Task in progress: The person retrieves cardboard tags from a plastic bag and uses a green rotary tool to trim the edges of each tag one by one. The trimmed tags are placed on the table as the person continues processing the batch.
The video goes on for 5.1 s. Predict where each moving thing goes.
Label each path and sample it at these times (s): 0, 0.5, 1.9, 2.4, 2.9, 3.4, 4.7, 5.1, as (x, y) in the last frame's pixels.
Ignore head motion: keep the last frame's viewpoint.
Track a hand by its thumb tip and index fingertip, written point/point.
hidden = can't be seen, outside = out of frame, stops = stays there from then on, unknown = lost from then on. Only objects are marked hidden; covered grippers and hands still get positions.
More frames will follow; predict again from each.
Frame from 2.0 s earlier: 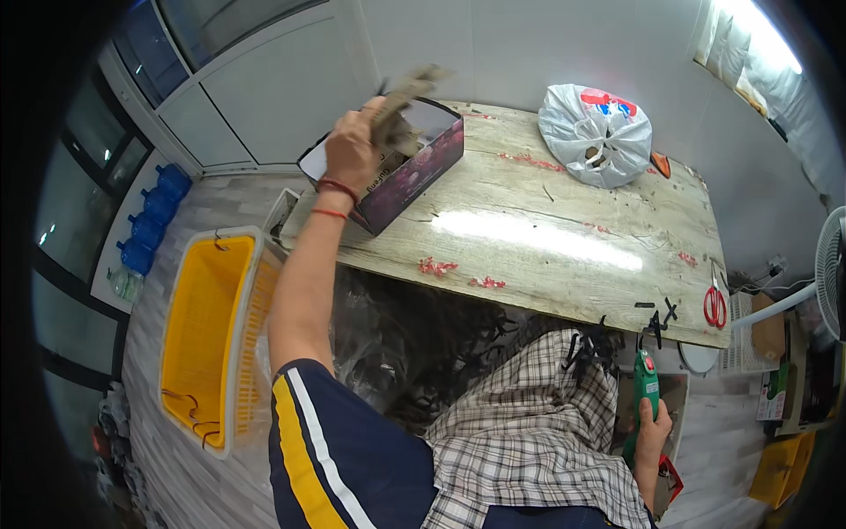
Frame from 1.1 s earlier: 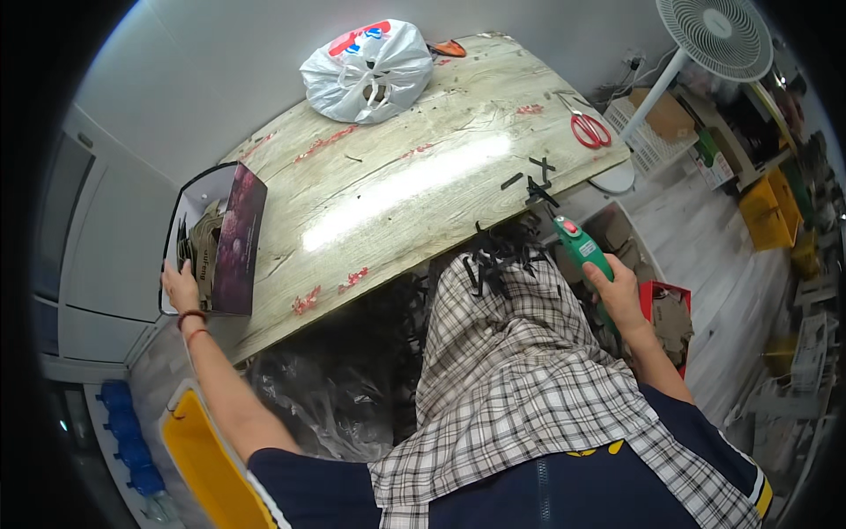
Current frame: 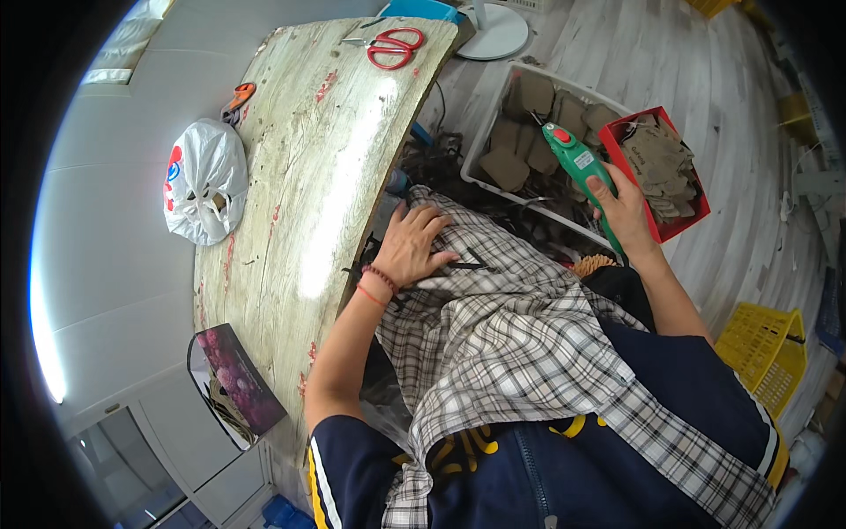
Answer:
purple floral cardboard box: (235, 385) (235, 385) (235, 389) (250, 381) (311, 348) (581, 209) (703, 274) (717, 262)
green rotary trimming tool: (582, 165) (559, 166) (336, 101) (344, 104) stops
small stack of tan tags: (222, 401) (222, 401) (222, 401) (245, 411) (266, 369) (498, 127) (710, 267) (715, 260)
left hand: (459, 257)/(448, 215) (396, 285)/(389, 271) (262, 435)/(274, 433) (292, 423)/(291, 415) (326, 412)/(318, 388) (381, 217)/(390, 172) (301, 293)/(300, 283) (326, 297)/(319, 278)
right hand: (590, 178)/(589, 169) (566, 184)/(571, 173) (356, 110)/(348, 75) (326, 217)/(328, 201) (321, 234)/(368, 213) (654, 202)/(631, 177) (664, 302)/(661, 301) (664, 271)/(654, 276)

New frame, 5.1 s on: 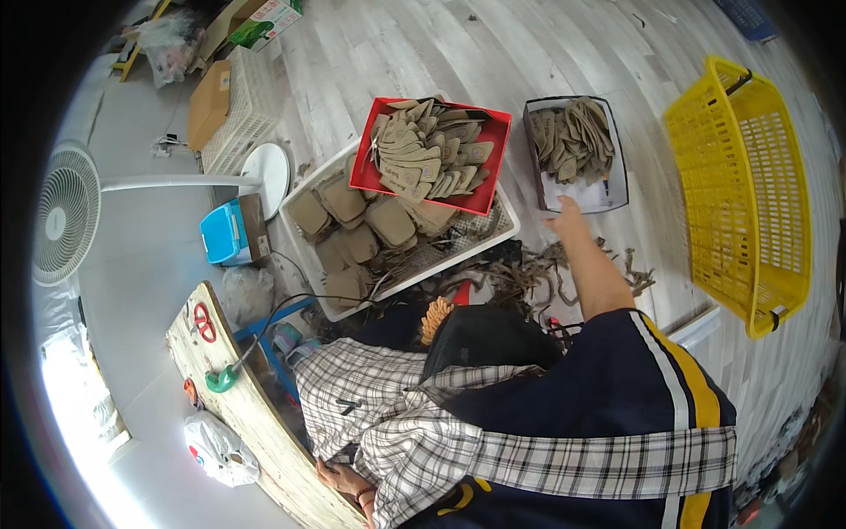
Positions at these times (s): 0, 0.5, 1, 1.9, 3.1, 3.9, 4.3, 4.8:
red box of tags: (431, 153) (433, 148) (496, 140) (583, 143) hidden hidden hidden hidden
white printed plastic bag: (221, 448) (221, 448) (221, 448) (221, 448) (221, 448) (236, 462) (258, 509) (261, 512)
left hand: (329, 466)/(317, 459) (331, 466)/(319, 457) (333, 466)/(319, 456) (338, 467)/(322, 457) (285, 465)/(273, 468) (251, 451)/(252, 449) outside outside
right hand: (555, 197)/(554, 207) (493, 166)/(490, 159) (547, 189)/(551, 177) (592, 198)/(590, 197) (266, 370)/(254, 366) (274, 396)/(258, 396) (270, 478)/(260, 489) (212, 439)/(210, 441)

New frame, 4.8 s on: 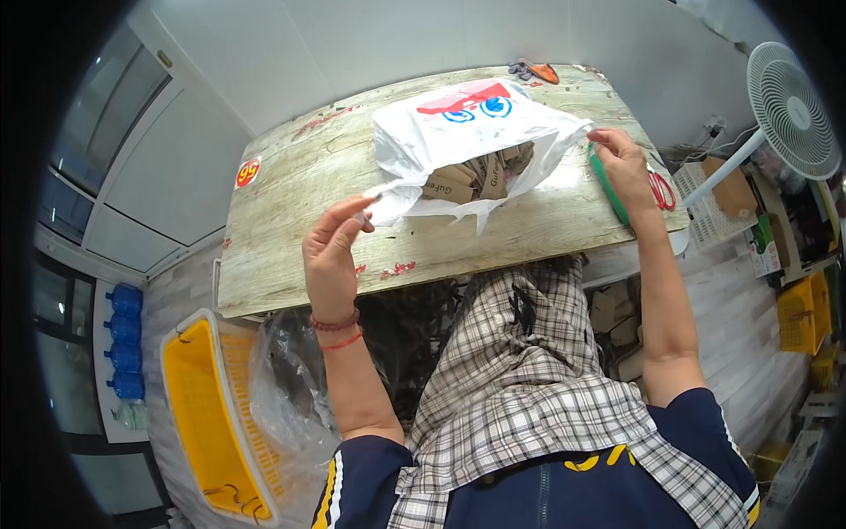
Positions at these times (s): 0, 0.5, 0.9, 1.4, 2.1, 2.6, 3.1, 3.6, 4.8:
white printed plastic bag: (473, 142) (461, 140) (460, 137) (469, 104) (479, 106) (482, 101) (486, 88) (486, 81) (480, 80)
bundle of tan GuFeng tags: (476, 177) (476, 177) (476, 172) (470, 127) (478, 142) (480, 129) (485, 112) (489, 104) (480, 106)
left hand: (355, 222)/(366, 198) (459, 201)/(456, 186) (419, 166)/(412, 162) (437, 100)/(432, 105) (427, 117)/(428, 117) (441, 96)/(445, 96) (478, 94)/(440, 101) (476, 99)/(457, 92) (464, 81)/(450, 81)
right hand: (599, 142)/(593, 133) (497, 170)/(508, 156) (499, 118)/(503, 106) (502, 113)/(509, 105) (516, 103)/(523, 94) (509, 102)/(518, 92) (486, 95)/(511, 85) (493, 75)/(504, 67) (519, 100)/(524, 85)

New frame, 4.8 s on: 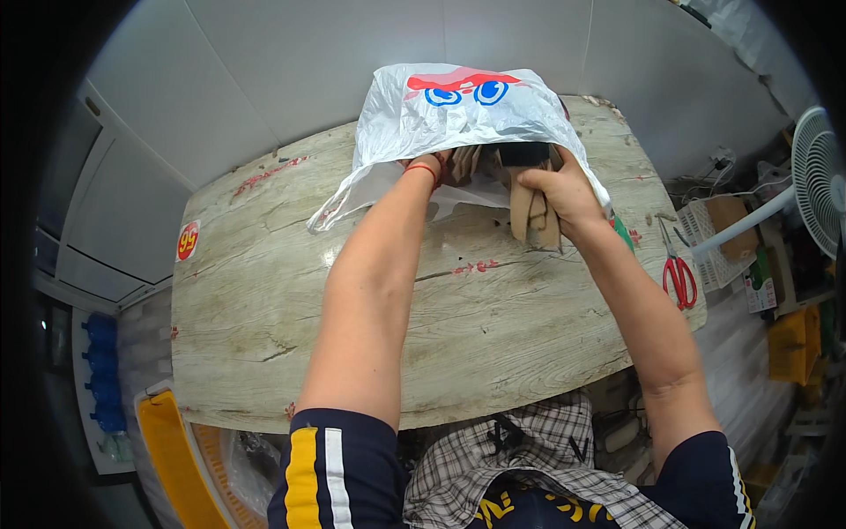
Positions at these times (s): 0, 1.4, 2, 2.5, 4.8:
white printed plastic bag: (463, 122) (462, 119) (457, 121) (451, 113) (413, 112)
bundle of black and tan tags: (529, 192) (493, 257) stops
bundle of tan GuFeng tags: (463, 164) (461, 176) (460, 180) (447, 165) (419, 279)
left hand: (441, 120)/(423, 117) (425, 122)/(419, 121) (412, 132)/(405, 131) (412, 110)/(413, 113) (344, 128)/(345, 120)
right hand: (523, 171)/(528, 140) (474, 139)/(477, 134) (447, 104)/(446, 110) (428, 79)/(426, 89) (426, 144)/(440, 144)

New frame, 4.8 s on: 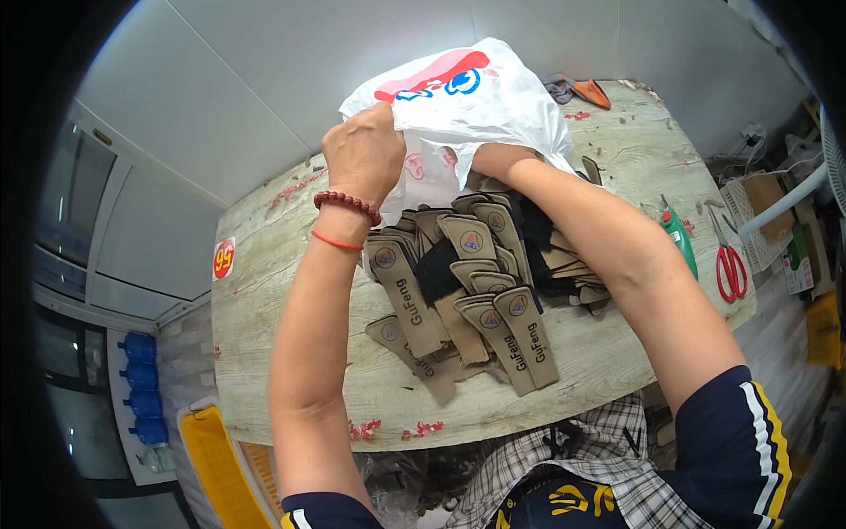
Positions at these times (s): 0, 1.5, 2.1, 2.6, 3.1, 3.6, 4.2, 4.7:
green rotary trimming tool: (678, 239) (678, 239) (671, 244) (705, 337) (644, 487) (643, 489) (648, 487) (651, 487)
white printed plastic bag: (456, 108) (432, 191) (484, 232) stops
tan GuFeng tag: (410, 357) (410, 357) (389, 316) (419, 435) (579, 462) (606, 450) (615, 456) (605, 470)
left hand: (386, 130)/(385, 121) (389, 167)/(375, 144) (389, 324)/(378, 321) (390, 406)/(388, 402) (554, 427)/(552, 424) (589, 417)/(589, 414) (600, 422)/(602, 419) (596, 429)/(604, 428)
right hand: (469, 141)/(483, 139) (561, 306)/(579, 255) (670, 273)/(687, 247) (711, 332)/(699, 340) (648, 491)/(643, 465) (646, 494)/(642, 470) (653, 491)/(646, 468) (656, 491)/(647, 471)

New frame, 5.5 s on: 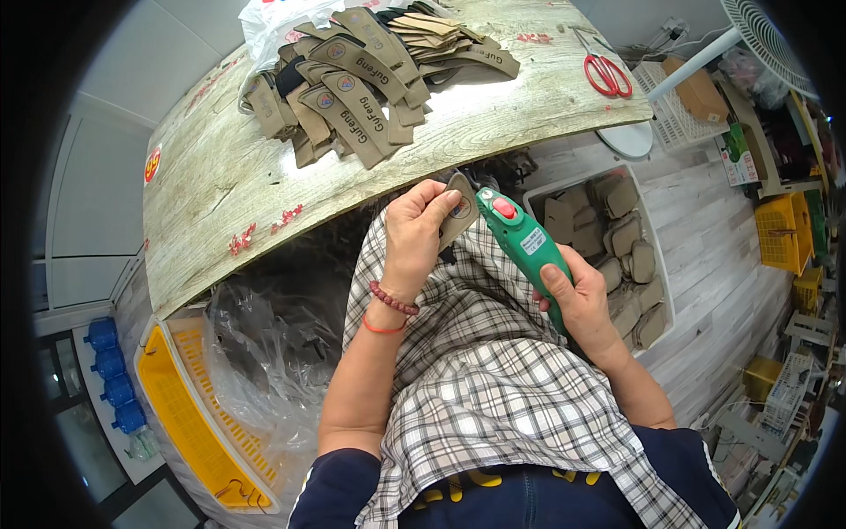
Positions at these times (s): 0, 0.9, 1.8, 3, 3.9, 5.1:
green rotary trimming tool: (526, 247) (521, 252) (500, 259) (513, 212) (467, 202) (509, 207)
tan GuFeng tag: (456, 214) (400, 173) (383, 169) (239, 216) stops
tan GuFeng tag: hidden hidden hidden hidden (361, 165) (424, 180)
left hand: (454, 194)/(460, 200) (424, 201)/(419, 192) (420, 196)/(403, 190) (327, 134)/(325, 136) (326, 139)/(326, 139) (411, 148)/(415, 141)
right hand: (546, 266)/(533, 254) (536, 275)/(532, 256) (519, 282)/(516, 260) (529, 226)/(521, 220) (485, 225)/(484, 207) (528, 226)/(519, 210)

